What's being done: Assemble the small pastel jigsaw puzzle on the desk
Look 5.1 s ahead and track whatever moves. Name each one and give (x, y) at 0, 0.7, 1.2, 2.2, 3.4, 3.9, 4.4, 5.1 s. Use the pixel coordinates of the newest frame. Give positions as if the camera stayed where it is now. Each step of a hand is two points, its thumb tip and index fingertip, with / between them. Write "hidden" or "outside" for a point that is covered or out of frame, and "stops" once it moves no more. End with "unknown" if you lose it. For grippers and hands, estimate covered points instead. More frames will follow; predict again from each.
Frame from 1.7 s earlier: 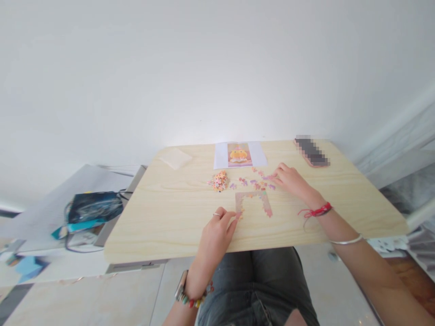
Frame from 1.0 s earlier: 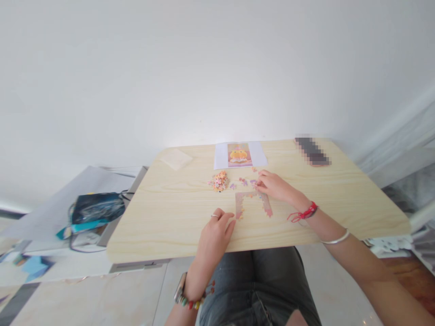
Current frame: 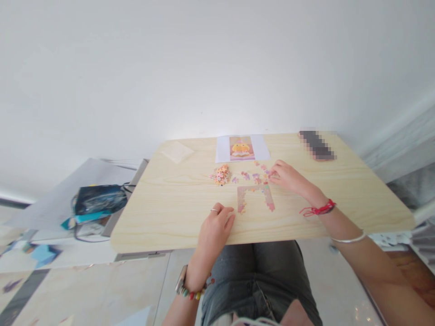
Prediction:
orange and pink puzzle piece: (268, 174) (272, 214) (269, 214) (251, 222) (241, 213) stops
left hand: (231, 216)/(233, 212) (261, 226)/(264, 220) (257, 226)/(260, 219) (247, 227)/(247, 228) (239, 216)/(239, 214) (239, 219)/(241, 213) (240, 214)/(241, 209) (241, 215)/(242, 207)
right hand: (271, 179)/(270, 179) (278, 212)/(278, 215) (273, 213)/(273, 216) (256, 224)/(256, 226) (245, 215)/(245, 217) (246, 216)/(246, 220) (272, 185)/(266, 186) (266, 186)/(266, 187)

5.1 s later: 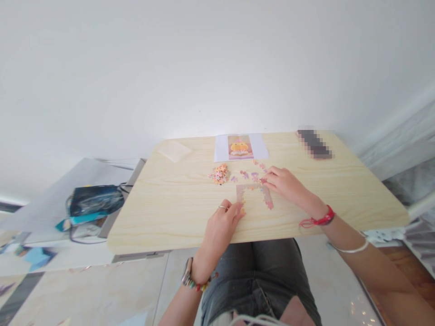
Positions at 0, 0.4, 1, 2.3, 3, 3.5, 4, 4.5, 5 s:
dark pink puzzle piece: (262, 180) (271, 207) (278, 175) (270, 208) (269, 209) (259, 192) (249, 170) stops
left hand: (240, 213)/(241, 206) (247, 217)/(250, 209) (238, 209)/(240, 204) (252, 220)/(255, 216) (248, 218)/(250, 212) (231, 211)/(233, 204) (229, 211)/(232, 205) (231, 208)/(233, 201) (230, 206)/(232, 199)
right hand: (265, 184)/(265, 186) (275, 209)/(274, 211) (281, 175)/(282, 178) (273, 210)/(273, 211) (271, 211)/(271, 212) (262, 194)/(265, 194) (254, 170)/(255, 171) (269, 165)/(268, 165) (257, 164)/(259, 167)

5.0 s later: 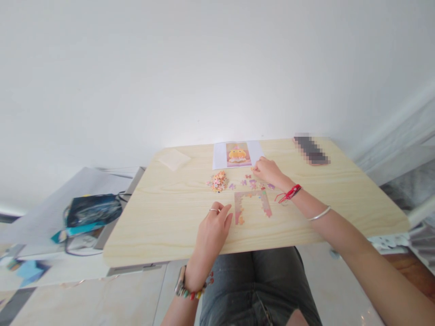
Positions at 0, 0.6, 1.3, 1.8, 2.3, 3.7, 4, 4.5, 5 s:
orange and pink puzzle piece: (254, 168) (267, 217) stops
left hand: (229, 214)/(231, 208) (261, 230)/(264, 225) (262, 231)/(265, 224) (255, 227)/(259, 214) (238, 216)/(238, 204) (230, 218)/(233, 207) stops
right hand: (255, 171)/(257, 174) (272, 216)/(274, 218) (272, 217)/(271, 217) (272, 217)/(268, 211) (269, 214)/(262, 202) (280, 189)/(278, 189) (280, 190)/(279, 191) (273, 179)/(273, 180) (274, 186)/(273, 185)

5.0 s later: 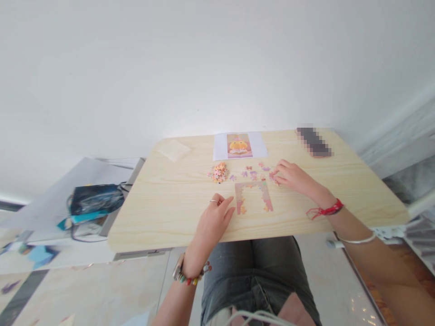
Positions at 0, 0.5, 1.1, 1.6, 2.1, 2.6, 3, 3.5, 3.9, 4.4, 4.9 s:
mauve edge puzzle piece: (278, 182) (278, 182) (276, 185) (253, 195) (255, 213) (251, 222) (248, 219) (252, 217) (253, 219) (253, 221) (241, 218)
left hand: (231, 208)/(234, 198) (231, 208)/(233, 199) (234, 208)/(237, 199) (252, 202)/(252, 205) (250, 215)/(251, 220) (247, 221)/(247, 227) (240, 220)/(243, 218) (249, 214)/(250, 217) (246, 217)/(250, 215) (253, 220)/(251, 220) (238, 218)/(239, 217)
right hand: (275, 178)/(274, 177) (280, 175)/(279, 175) (278, 189)/(278, 188) (259, 201)/(256, 197) (259, 208)/(258, 210) (254, 221)/(256, 221) (249, 216)/(251, 218) (257, 220)/(258, 222) (257, 219)/(255, 221) (256, 222)/(258, 221) (245, 220)/(246, 217)

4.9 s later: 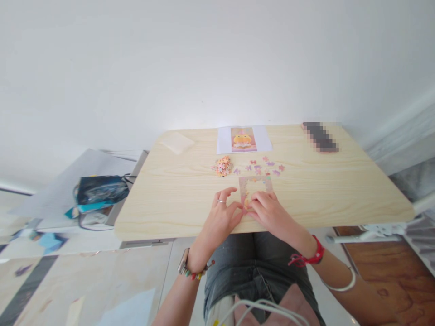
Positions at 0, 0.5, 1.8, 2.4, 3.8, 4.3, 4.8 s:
pink edge puzzle piece: (281, 168) (281, 168) (281, 168) (282, 168) (262, 194) (263, 197) (271, 203)
left hand: (242, 211)/(243, 210) (242, 210)/(243, 209) (236, 206)/(242, 199) (236, 202)/(240, 193) (258, 200)/(260, 193) (259, 203)/(258, 197) (258, 203)/(267, 199)
right hand: (249, 213)/(250, 211) (248, 211)/(251, 211) (280, 195)/(274, 191) (285, 175)/(281, 170) (267, 198)/(265, 195) (271, 199)/(268, 200) (271, 201)/(270, 206)

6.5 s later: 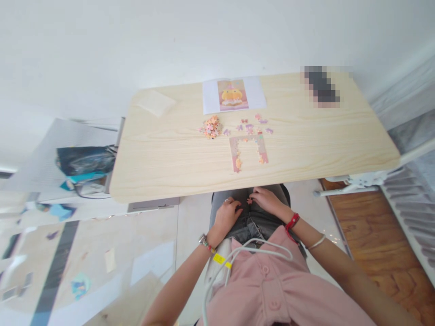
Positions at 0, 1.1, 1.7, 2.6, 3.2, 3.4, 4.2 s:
pink edge puzzle piece: (249, 200) (252, 200) (262, 184) (265, 164) stops
left hand: (240, 210)/(241, 206) (251, 201)/(251, 204) (258, 187)/(258, 189) (262, 168)/(261, 169) stops
right hand: (254, 200)/(250, 200) (255, 197)/(254, 200) (266, 189)/(260, 185) (268, 168)/(262, 165) stops

